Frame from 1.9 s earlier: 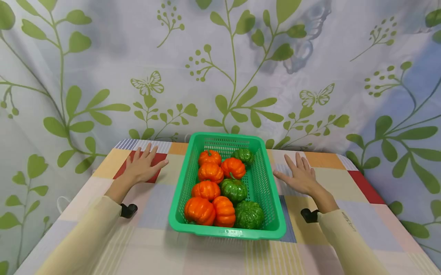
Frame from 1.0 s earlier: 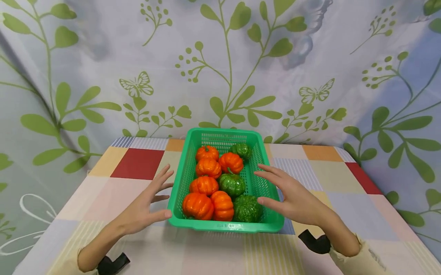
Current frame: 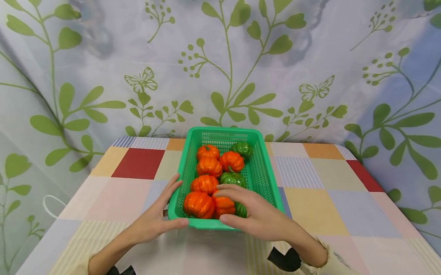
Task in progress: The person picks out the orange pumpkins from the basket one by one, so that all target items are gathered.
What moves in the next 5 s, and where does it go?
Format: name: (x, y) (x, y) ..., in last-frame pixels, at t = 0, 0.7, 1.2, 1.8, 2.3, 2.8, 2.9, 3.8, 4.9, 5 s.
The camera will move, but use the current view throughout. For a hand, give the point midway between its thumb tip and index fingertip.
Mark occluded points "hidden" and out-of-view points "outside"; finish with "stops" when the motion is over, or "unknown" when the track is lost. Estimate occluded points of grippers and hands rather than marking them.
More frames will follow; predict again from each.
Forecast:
orange pumpkin: (199, 205) (199, 205) (199, 205) (199, 205) (199, 202) (200, 201) (200, 200) (202, 199) (203, 195) (203, 195)
right hand: (219, 207) (204, 204) (203, 203) (202, 204) (201, 204) (202, 201) (203, 200) (205, 194) (210, 191) (210, 190)

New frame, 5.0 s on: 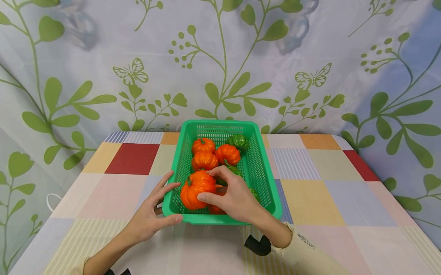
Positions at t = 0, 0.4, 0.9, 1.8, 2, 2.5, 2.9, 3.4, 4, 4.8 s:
orange pumpkin: (198, 192) (202, 187) (208, 185) (251, 174) (260, 172) (280, 157) (287, 156) (292, 160) (292, 164) (292, 163)
right hand: (205, 187) (207, 184) (215, 182) (257, 172) (268, 170) (290, 156) (295, 154) (299, 158) (300, 162) (300, 163)

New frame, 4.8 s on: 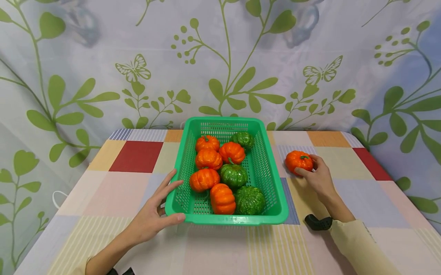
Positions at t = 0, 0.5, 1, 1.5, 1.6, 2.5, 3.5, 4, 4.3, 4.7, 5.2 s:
right hand: (307, 161) (309, 159) (316, 157) (305, 161) (300, 164) (260, 184) (222, 196) (217, 193) (216, 195) (219, 199) (220, 199)

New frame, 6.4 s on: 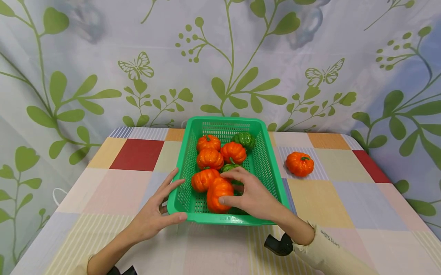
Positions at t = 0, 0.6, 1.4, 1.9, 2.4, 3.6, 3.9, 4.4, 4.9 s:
orange pumpkin: (220, 195) (224, 191) (242, 179) (252, 182) (268, 184) (306, 179) (312, 183) (323, 181) (331, 177)
right hand: (220, 188) (225, 183) (243, 174) (257, 176) (268, 177) (308, 177) (313, 183) (325, 176) (336, 174)

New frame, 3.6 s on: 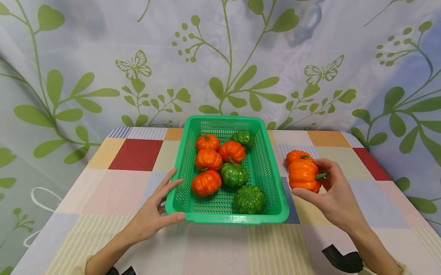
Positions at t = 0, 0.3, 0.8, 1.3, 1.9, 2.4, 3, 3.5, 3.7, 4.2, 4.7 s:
orange pumpkin: (305, 178) (311, 182) (322, 179) (330, 175) (335, 171) (330, 167) stops
right hand: (307, 176) (312, 182) (325, 175) (335, 173) (342, 170) (336, 167) (333, 166) (336, 166) (335, 166) (338, 171) (321, 169)

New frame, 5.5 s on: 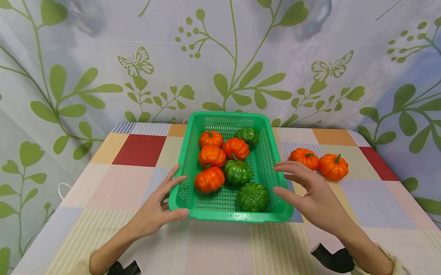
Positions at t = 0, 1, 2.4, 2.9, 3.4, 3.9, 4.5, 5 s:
orange pumpkin: (209, 180) (209, 180) (206, 181) (206, 179) (205, 173) (206, 174) (210, 160) (218, 156)
right hand: (277, 180) (225, 161) (208, 179) (209, 176) (209, 168) (210, 170) (212, 153) (221, 158)

